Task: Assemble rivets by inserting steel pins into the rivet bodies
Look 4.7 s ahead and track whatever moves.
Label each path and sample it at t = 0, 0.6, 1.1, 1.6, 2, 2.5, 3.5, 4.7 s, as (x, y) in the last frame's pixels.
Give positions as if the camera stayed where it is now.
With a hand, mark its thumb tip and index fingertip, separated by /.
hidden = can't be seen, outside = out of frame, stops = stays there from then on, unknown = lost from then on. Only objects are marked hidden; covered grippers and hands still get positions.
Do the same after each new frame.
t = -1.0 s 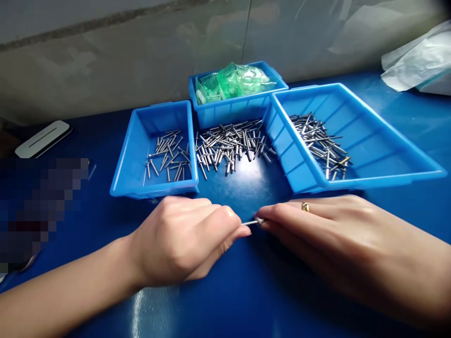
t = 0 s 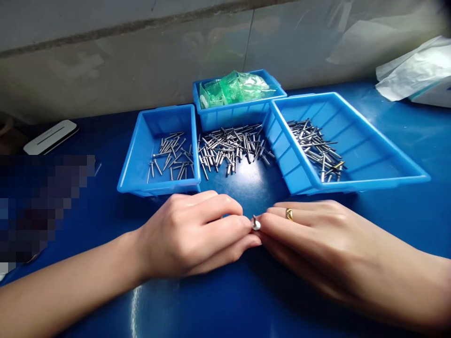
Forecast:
silver blind rivet with steel pin: (256, 224) (259, 247) (251, 222) (250, 221) (250, 215) (251, 216) hidden (254, 213)
left hand: (257, 227)/(241, 234) (246, 225)/(247, 242) (250, 221)/(232, 233) (236, 216)/(228, 233) (238, 213)/(226, 229) (241, 212)/(229, 229) (239, 220)/(253, 223) (241, 210)/(226, 224)

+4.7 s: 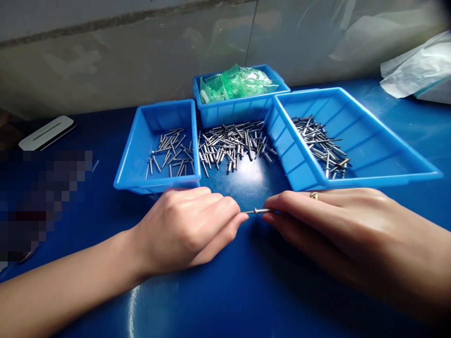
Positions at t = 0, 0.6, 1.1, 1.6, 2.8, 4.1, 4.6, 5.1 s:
silver blind rivet with steel pin: (256, 211) (256, 216) (257, 216) (259, 222) (258, 226) (258, 256) (253, 221) (255, 211)
left hand: (243, 208)/(226, 223) (244, 215)/(220, 229) (243, 211)/(224, 232) (249, 218)/(246, 219) (246, 221)/(237, 232) (247, 228)/(253, 242) (249, 215)/(229, 228) (241, 201)/(228, 228)
right hand: (274, 204)/(279, 234) (278, 221)/(277, 241) (276, 219)/(275, 241) (280, 220)/(273, 248) (274, 221)/(287, 258) (264, 246)/(269, 229) (272, 231)/(268, 235) (278, 214)/(267, 234)

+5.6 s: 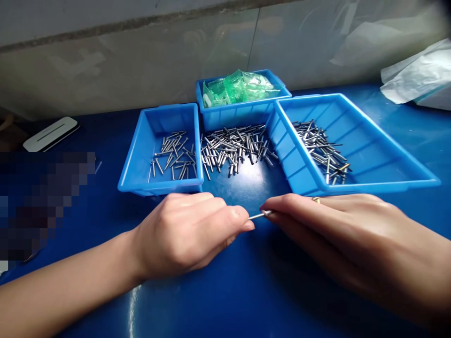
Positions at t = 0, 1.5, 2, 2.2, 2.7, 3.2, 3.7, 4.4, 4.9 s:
silver blind rivet with steel pin: (261, 215) (250, 225) (262, 221) (259, 225) (257, 216) (255, 216) (258, 217) (257, 268) (259, 226)
left hand: (246, 209)/(244, 224) (252, 218)/(225, 236) (242, 232)/(253, 234) (244, 222)/(244, 230) (242, 214)/(223, 230) (242, 213)/(225, 230) (240, 211)/(239, 228) (247, 243)/(257, 256) (244, 214)/(230, 234)
right hand: (262, 234)/(261, 230) (280, 227)/(287, 254) (280, 219)/(275, 244) (279, 220)/(278, 244) (280, 216)/(283, 239) (280, 219)/(285, 242) (279, 217)/(291, 249) (274, 236)/(275, 263) (285, 230)/(293, 264)

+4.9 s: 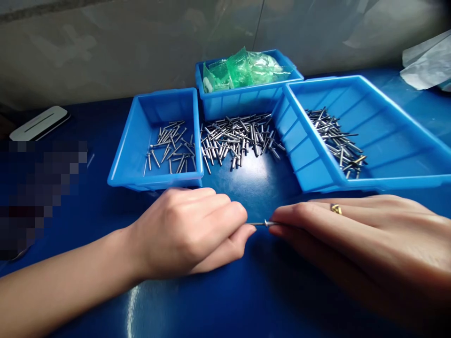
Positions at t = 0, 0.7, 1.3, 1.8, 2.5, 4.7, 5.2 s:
silver blind rivet with steel pin: (264, 223) (263, 216) (264, 216) (266, 211) (264, 213) (270, 221) (272, 217)
left hand: (247, 211)/(231, 231) (247, 212)/(228, 230) (248, 210)/(225, 231) (245, 213)/(226, 226) (245, 209)/(226, 226) (243, 210)/(245, 226) (246, 214)/(226, 232)
right hand: (293, 228)/(300, 264) (282, 217)/(286, 244) (300, 220)/(295, 244) (278, 231)/(286, 229) (275, 242)/(284, 229) (271, 226)/(272, 235) (288, 225)/(304, 250)

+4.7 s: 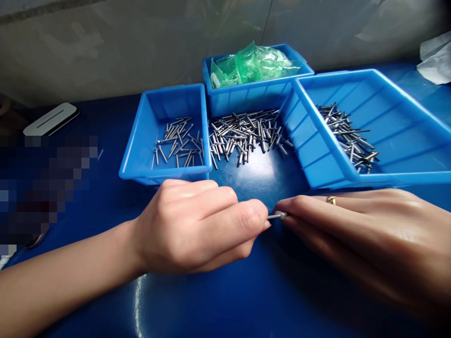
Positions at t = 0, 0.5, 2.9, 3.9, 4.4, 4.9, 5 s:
silver blind rivet with steel pin: (278, 216) (280, 212) (277, 211) (276, 210) (276, 217) (272, 225) (278, 235)
left hand: (252, 204)/(252, 221) (255, 208)/(232, 227) (249, 206)/(231, 225) (249, 203)/(244, 213) (254, 213)/(229, 226) (265, 224)/(239, 232) (274, 256)/(263, 232)
right hand: (278, 221)/(279, 231) (297, 220)/(313, 244) unknown

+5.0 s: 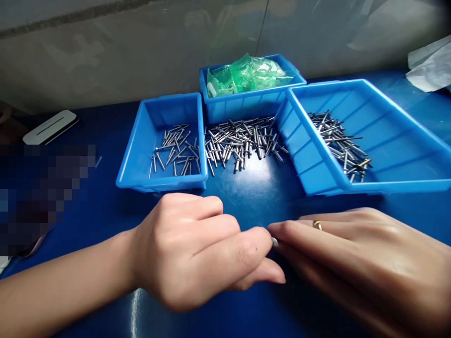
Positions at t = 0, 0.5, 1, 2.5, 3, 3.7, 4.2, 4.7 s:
silver blind rivet with steel pin: (274, 242) (278, 231) (275, 230) (371, 174) stops
silver blind rivet with steel pin: hidden hidden hidden hidden hidden (212, 165) (206, 162) (246, 204)
left hand: (268, 266)/(258, 240) (249, 219)/(229, 235) (247, 219)/(239, 225) (220, 200)/(214, 167) (233, 209)/(204, 173) (223, 200)/(209, 170) (223, 195)/(205, 168) (248, 217)/(243, 201)

